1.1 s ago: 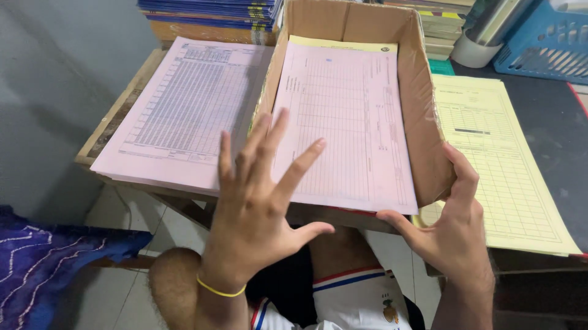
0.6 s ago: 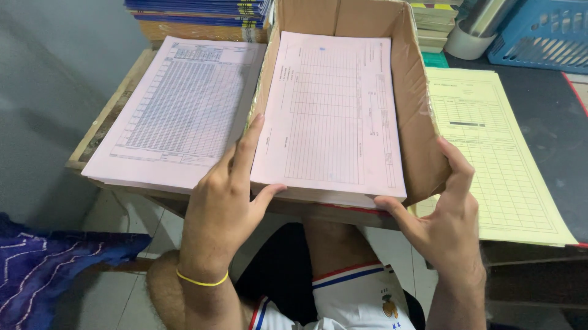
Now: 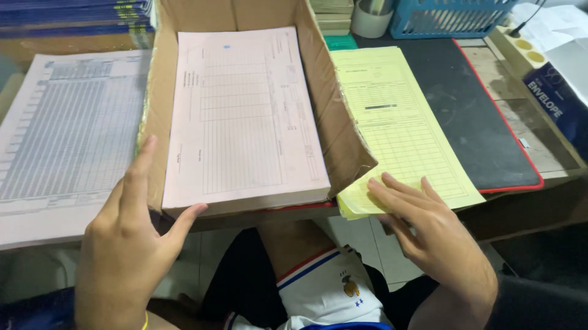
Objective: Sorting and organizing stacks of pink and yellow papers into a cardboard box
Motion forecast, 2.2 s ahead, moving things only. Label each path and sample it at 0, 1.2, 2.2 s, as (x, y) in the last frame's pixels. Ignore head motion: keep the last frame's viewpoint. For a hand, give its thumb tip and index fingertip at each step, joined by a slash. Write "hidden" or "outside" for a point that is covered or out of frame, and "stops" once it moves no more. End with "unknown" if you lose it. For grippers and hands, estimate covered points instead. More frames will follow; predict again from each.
yellow printed form sheet: (393, 128) (255, 122) (245, 116)
left hand: (204, 210)/(148, 140) (251, 234)/(144, 124) (114, 188)/(63, 143)
right hand: (383, 219)/(367, 185) (239, 216)/(219, 204) (311, 183)/(333, 126)

